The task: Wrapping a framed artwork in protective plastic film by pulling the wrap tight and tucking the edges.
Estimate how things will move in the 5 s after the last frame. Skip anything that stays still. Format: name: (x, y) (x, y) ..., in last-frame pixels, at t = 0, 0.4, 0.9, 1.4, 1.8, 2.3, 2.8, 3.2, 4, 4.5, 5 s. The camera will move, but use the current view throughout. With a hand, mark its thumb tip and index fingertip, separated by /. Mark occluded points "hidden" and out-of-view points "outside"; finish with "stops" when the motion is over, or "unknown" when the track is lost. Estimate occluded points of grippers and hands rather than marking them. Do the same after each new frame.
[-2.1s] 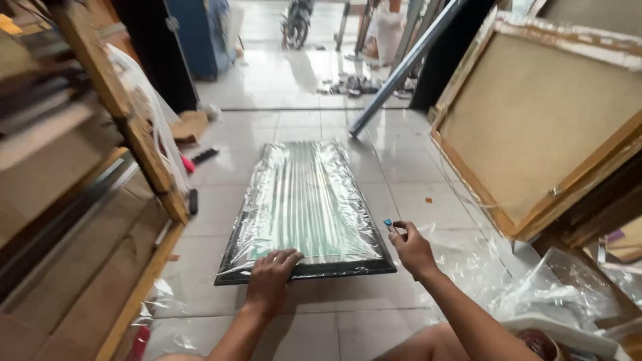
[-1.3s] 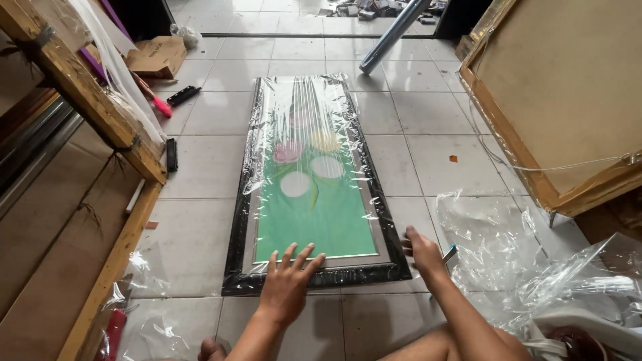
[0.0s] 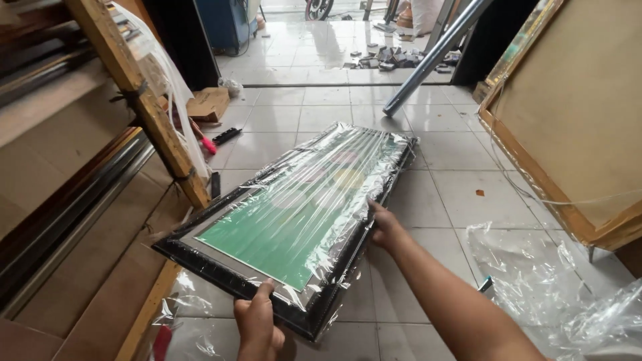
framed flower painting wrapped in plastic film: (306, 201) (311, 196) (334, 217) (341, 238) (351, 232) (356, 236) stops
left hand: (268, 280)/(258, 301) (237, 272)/(243, 276) (317, 271)/(313, 270) (315, 279)/(317, 281) (296, 263)/(294, 268) (342, 270)/(352, 283) (343, 276)/(345, 277) (345, 279)/(342, 283) (353, 271)/(357, 278) (357, 272)/(362, 271) (351, 266)/(355, 271)
right hand: (367, 202)/(365, 196) (364, 191)/(362, 194) (343, 228)/(346, 236) (431, 241)/(430, 255) (416, 262)/(408, 278) (398, 264)/(389, 279) (393, 284)/(400, 292) (397, 272)/(390, 284) (398, 279)/(400, 279) (418, 259)/(397, 270) (410, 272)/(414, 278)

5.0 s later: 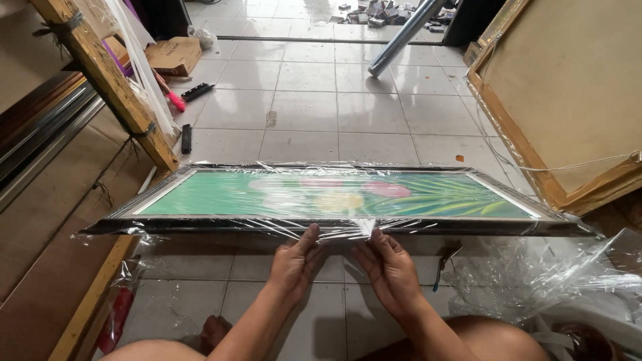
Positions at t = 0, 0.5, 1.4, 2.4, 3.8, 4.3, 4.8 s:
framed flower painting wrapped in plastic film: (326, 197) (327, 194) (328, 193) (328, 186) (325, 171) (323, 178) (324, 176)
left hand: (317, 227)/(321, 233) (315, 224)/(311, 236) (320, 228)/(323, 222) (314, 182)/(317, 176) (325, 126)/(325, 125) (325, 126)/(309, 103) (318, 116)/(322, 111)
right hand: (376, 234)/(380, 240) (372, 229)/(348, 238) (385, 228)/(387, 232) (379, 167)/(378, 157) (379, 132)/(382, 129) (374, 125)/(386, 103) (382, 113)/(374, 106)

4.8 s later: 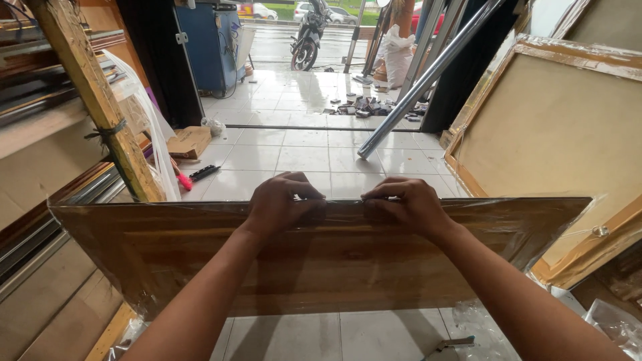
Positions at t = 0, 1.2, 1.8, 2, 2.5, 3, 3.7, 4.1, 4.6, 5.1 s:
framed flower painting wrapped in plastic film: (323, 256) (325, 250) (326, 245) (327, 245) (326, 249) (324, 248) (325, 248) (322, 246) (344, 246) (330, 251)
metal stapler with blue tips: (446, 345) (446, 345) (446, 345) (446, 345) (446, 345) (446, 345) (446, 345) (446, 345) (443, 346) (476, 339)
left hand: (317, 204)/(321, 200) (329, 209)/(322, 190) (333, 205)/(328, 192) (333, 203)/(334, 196) (323, 200)/(329, 198) (323, 203)/(327, 200) (346, 201)/(323, 191) (345, 189)/(332, 191) (347, 196)/(336, 192) (350, 199)/(337, 196)
right hand: (370, 201)/(364, 195) (365, 208)/(370, 192) (367, 193)/(363, 190) (366, 195)/(363, 192) (368, 202)/(363, 197) (375, 204)/(366, 201) (364, 212)/(362, 203) (405, 257)/(404, 249) (442, 327)/(467, 346) (483, 292)/(474, 300)

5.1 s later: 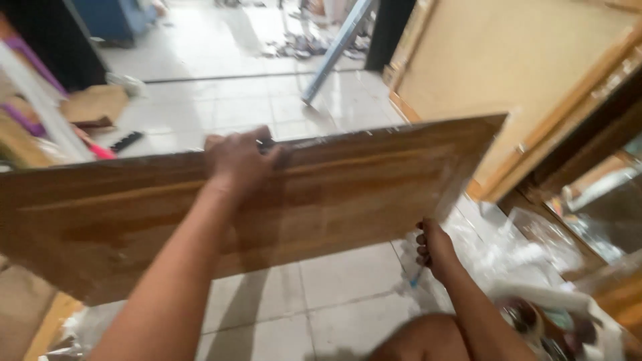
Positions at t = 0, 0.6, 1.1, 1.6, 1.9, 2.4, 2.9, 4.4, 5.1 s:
framed flower painting wrapped in plastic film: (271, 206) (257, 218) (246, 219) (244, 220) (243, 220) (247, 220) (252, 218) (254, 221) (250, 223)
metal stapler with blue tips: (420, 261) (303, 164) (325, 197) (334, 217) (319, 212) (308, 170) (309, 165) (296, 227) (282, 171)
left hand: (284, 147)/(271, 146) (277, 159)/(272, 160) (278, 156)/(274, 155) (280, 158)/(276, 157) (281, 158)/(276, 157) (278, 158)/(278, 157) (282, 160)/(279, 159) (261, 162)/(265, 160) (264, 165)/(258, 169)
right hand: (425, 219)/(418, 227) (305, 169)/(305, 157) (324, 158)/(316, 157) (336, 158)/(331, 173) (320, 169)/(309, 172) (308, 175)/(309, 161) (307, 166)/(313, 154) (298, 157)/(302, 179) (288, 181)/(287, 160)

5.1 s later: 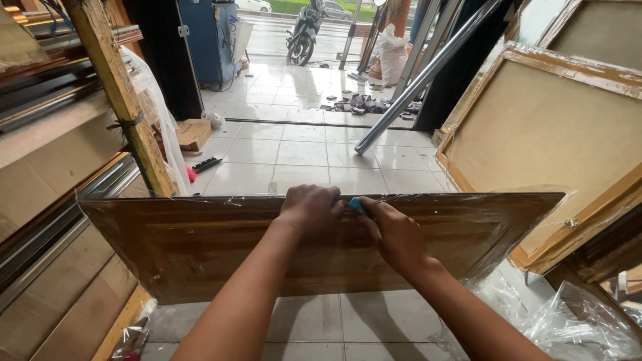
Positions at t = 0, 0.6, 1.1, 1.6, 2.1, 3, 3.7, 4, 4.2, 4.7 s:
framed flower painting wrapped in plastic film: (321, 248) (322, 248) (324, 247) (319, 243) (350, 230) (382, 239) (356, 211) (375, 225) (339, 241) (322, 237)
metal stapler with blue tips: (365, 209) (369, 213) (372, 210) (377, 220) (442, 311) (449, 326) stops
left hand: (341, 202)/(334, 205) (341, 204)/(335, 206) (348, 209)/(336, 205) (354, 209)/(335, 199) (340, 192)/(326, 186) (326, 231)/(327, 224) (349, 228)/(354, 233) (377, 261)/(374, 263) (304, 292)/(305, 293) (252, 294)/(266, 308)
right hand: (361, 218)/(361, 201) (363, 217)/(367, 210) (366, 211)/(372, 203) (378, 230)/(380, 217) (443, 315)/(446, 318) (556, 291)/(501, 269) (482, 273)/(471, 258) (464, 280)/(447, 275) (481, 276)/(435, 259) (403, 281)/(395, 278)

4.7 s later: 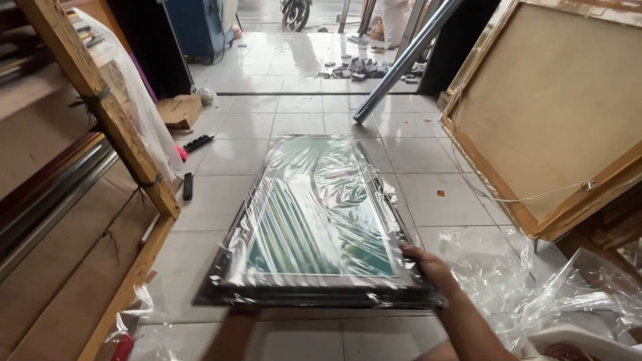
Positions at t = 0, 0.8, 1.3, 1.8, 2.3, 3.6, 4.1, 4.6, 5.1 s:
framed flower painting wrapped in plastic film: (317, 206) (284, 198) (287, 222) (293, 222) (311, 234) (315, 237) (316, 233) (334, 218) (336, 207)
left hand: (247, 266)/(262, 279) (252, 263)/(255, 267) (258, 256)/(275, 257) (261, 260)/(267, 264) (300, 261)/(331, 290) (309, 275)/(317, 281) (310, 267)/(302, 279) (296, 212)/(304, 230) (296, 171)/(303, 185)
right hand: (404, 247)/(397, 244) (340, 204)/(336, 205) (291, 244)/(292, 256) (375, 212)/(376, 217) (372, 264)/(363, 269) (364, 264)/(367, 267) (366, 259)/(372, 265) (383, 209)/(383, 223) (359, 191)/(349, 158)

